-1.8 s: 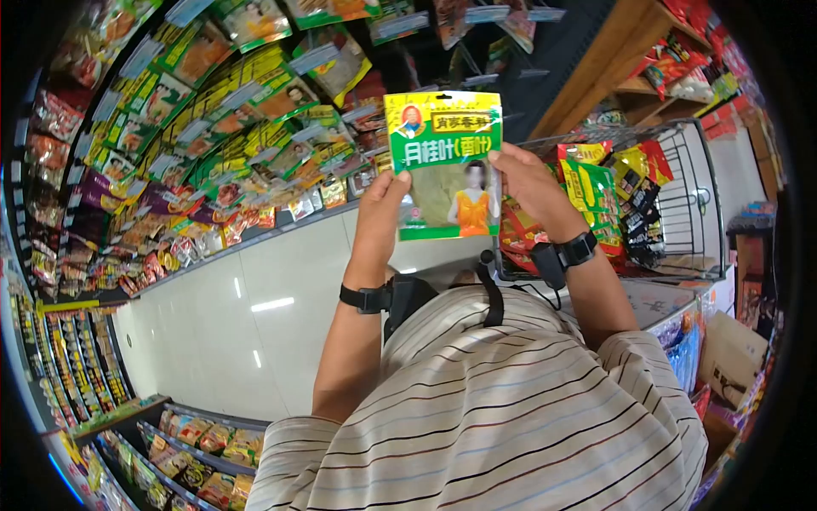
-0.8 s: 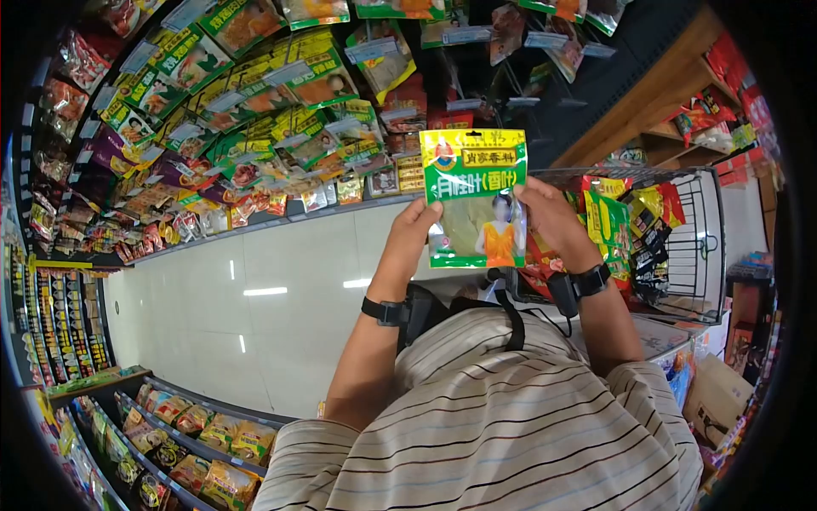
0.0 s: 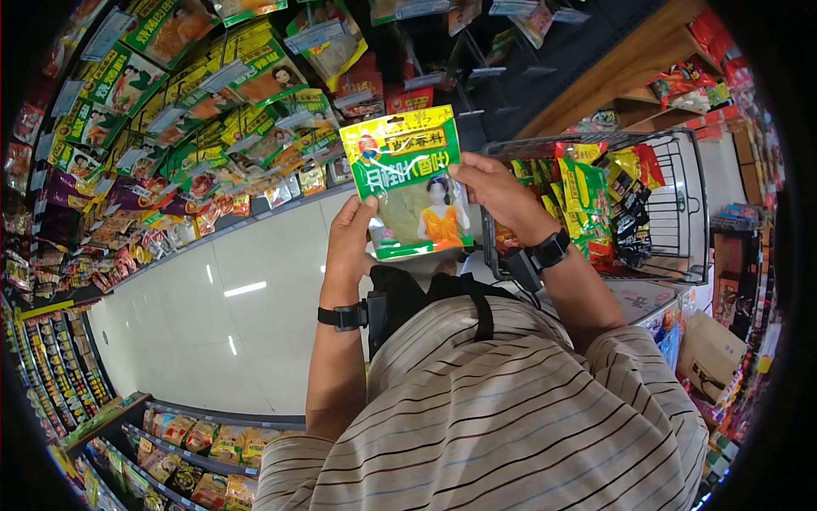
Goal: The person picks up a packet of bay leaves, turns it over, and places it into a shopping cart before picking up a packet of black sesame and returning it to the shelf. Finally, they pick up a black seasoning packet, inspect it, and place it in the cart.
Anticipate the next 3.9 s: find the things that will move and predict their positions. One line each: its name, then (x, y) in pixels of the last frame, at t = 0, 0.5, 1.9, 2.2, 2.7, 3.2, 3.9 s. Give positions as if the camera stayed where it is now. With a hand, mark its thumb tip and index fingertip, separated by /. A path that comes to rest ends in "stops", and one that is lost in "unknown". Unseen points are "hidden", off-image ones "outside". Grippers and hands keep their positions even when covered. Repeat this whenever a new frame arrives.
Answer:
green and yellow bay leaf packet: (411, 184) (379, 183) (323, 174) (324, 178) (317, 182) (308, 179) (312, 162)
left hand: (373, 199)/(381, 193) (347, 197)/(355, 197) (276, 181)/(317, 173) (300, 190)/(318, 183) (297, 195)/(311, 189) (307, 191)/(314, 184) (290, 153)/(293, 154)
right hand: (453, 167)/(439, 165) (413, 167)/(405, 169) (359, 160)/(359, 165) (357, 165)/(360, 169) (355, 169)/(356, 174) (311, 182)/(319, 163) (324, 144)/(322, 146)

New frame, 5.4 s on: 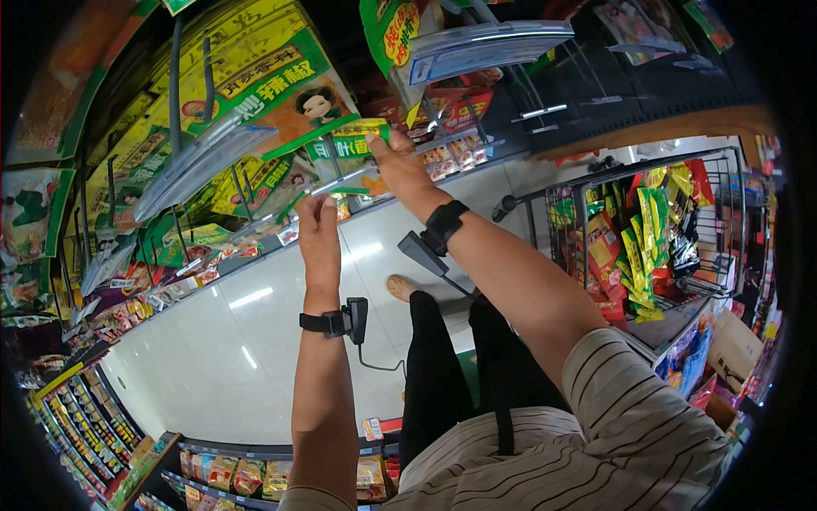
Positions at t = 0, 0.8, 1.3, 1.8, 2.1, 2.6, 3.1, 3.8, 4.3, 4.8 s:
green and yellow bay leaf packet: (349, 164) (373, 196) stops
green and yellow bay leaf packet: (654, 226) (654, 226) (654, 226) (654, 226) (654, 226) (654, 226) (655, 219) (713, 262) (690, 296) (661, 301)
left hand: (331, 201)/(323, 192) (401, 248)/(394, 239) (464, 312)/(452, 303) (539, 341)/(514, 323) (544, 348)/(524, 331) (576, 336)/(553, 321) (564, 368)/(538, 348) (629, 328)/(606, 309) (693, 350)/(688, 320) (660, 366)/(659, 335)
right hand: (366, 137)/(362, 136) (410, 178)/(409, 166) (570, 257)/(555, 257) (672, 246)/(669, 242) (668, 284)/(666, 280) (659, 272)/(665, 261) (642, 248)/(661, 233) (747, 278)/(743, 266) (746, 281)/(741, 265) (701, 316)/(687, 302)

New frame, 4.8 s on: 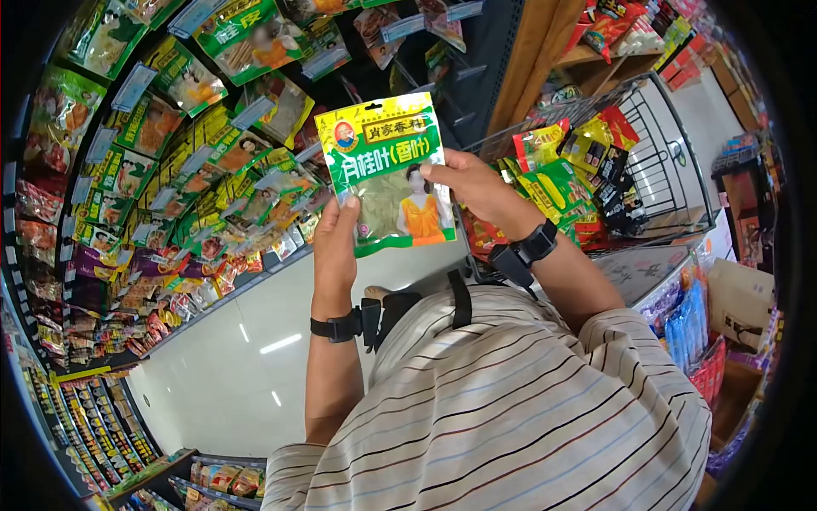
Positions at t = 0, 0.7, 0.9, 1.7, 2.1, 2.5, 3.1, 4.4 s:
green and yellow bay leaf packet: (387, 175) (394, 168) (391, 166) (360, 201) (349, 206) (347, 210) (351, 210) (278, 182)
left hand: (352, 198)/(359, 185) (332, 201)/(332, 192) (345, 204)/(346, 193) (345, 211)/(358, 206) (325, 223)/(341, 216) (324, 227)/(337, 220) (360, 235)/(359, 220) (259, 190)/(266, 194)
right hand: (424, 167)/(411, 166) (430, 164)/(418, 160) (427, 168)/(414, 160) (397, 209)/(388, 202) (420, 173)/(410, 175) (416, 178)/(405, 180) (364, 211)/(364, 203) (301, 182)/(303, 187)

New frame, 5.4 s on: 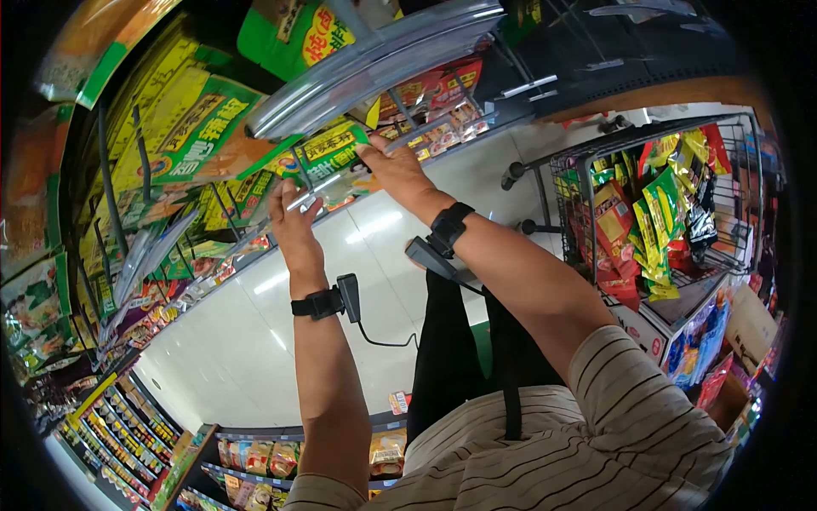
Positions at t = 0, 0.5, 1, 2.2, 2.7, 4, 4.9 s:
green and yellow bay leaf packet: (329, 164) (340, 124) hidden hidden (358, 214) stops
green and yellow bay leaf packet: (665, 207) (665, 207) (665, 207) (665, 207) (665, 207) (674, 214) (664, 276)
left hand: (291, 187)/(293, 181) (316, 146)/(324, 134) (319, 151)/(320, 137) (444, 88)/(397, 74) (460, 117)/(428, 100) (514, 359)/(494, 332) (681, 352)/(675, 322)
right hand: (357, 145)/(355, 152) (348, 130)/(344, 131) (388, 175)/(380, 169) (589, 266)/(575, 265) (612, 273)/(599, 271) (694, 242)/(695, 237) (748, 294)/(742, 283)

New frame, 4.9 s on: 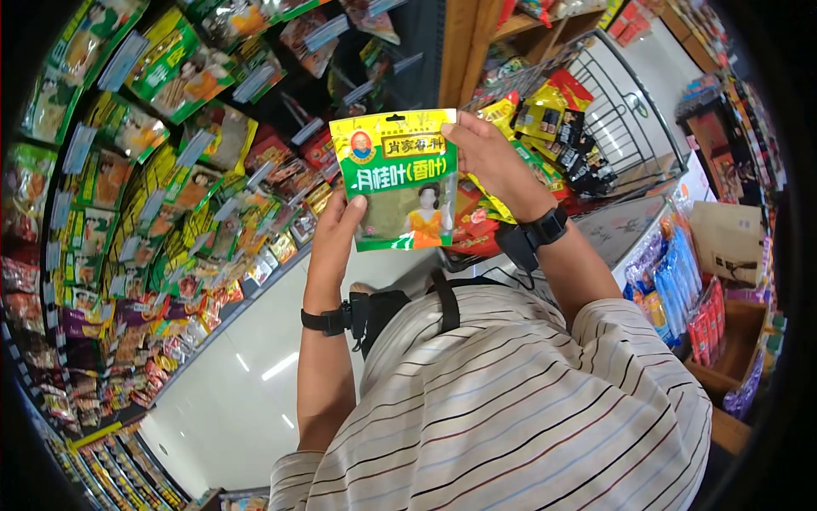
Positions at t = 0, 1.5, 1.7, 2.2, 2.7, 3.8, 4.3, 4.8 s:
green and yellow bay leaf packet: (398, 181) (329, 230) (328, 233) (325, 235) (312, 210) (285, 255) (283, 266) (297, 258)
left hand: (361, 199)/(367, 190) (310, 257)/(309, 242) (309, 260)/(310, 247) (304, 265)/(309, 254) (315, 258)/(299, 242) (284, 275)/(298, 263) (290, 280)/(298, 264) (287, 280)/(286, 269)
right hand: (446, 125)/(431, 126) (354, 230)/(348, 225) (353, 232)/(347, 227) (351, 234)/(345, 229) (340, 220)/(334, 209) (333, 249)/(324, 244) (310, 261)/(304, 244) (306, 252)/(305, 248)

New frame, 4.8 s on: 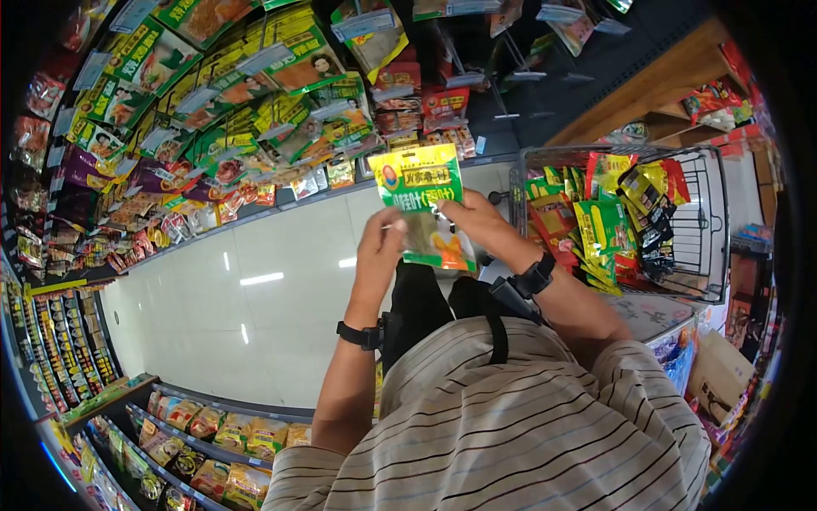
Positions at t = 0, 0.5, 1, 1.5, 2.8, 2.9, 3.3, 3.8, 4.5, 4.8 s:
green and yellow bay leaf packet: (425, 208) (382, 183) (350, 135) (344, 123) stops
green and yellow bay leaf packet: (604, 233) (604, 233) (604, 233) (604, 233) (604, 233) (604, 233) (604, 233) (605, 225) (638, 204) (620, 200)
left hand: (401, 226)/(395, 210) (348, 178)/(352, 185) (321, 131)/(324, 137) (315, 120)/(318, 123) (347, 179)/(347, 181) (360, 194)/(359, 196) (401, 187)/(398, 188) (433, 199)/(428, 200) (492, 188)/(480, 187) (572, 179)/(562, 159)
right hand: (438, 206)/(431, 200) (397, 170)/(393, 171) (375, 135)/(373, 139) (367, 117)/(366, 123) (465, 182)/(459, 184) (503, 187)/(496, 188) (579, 225)/(578, 215) (572, 239)/(576, 235) (674, 224)/(675, 217) (671, 214)/(666, 209)

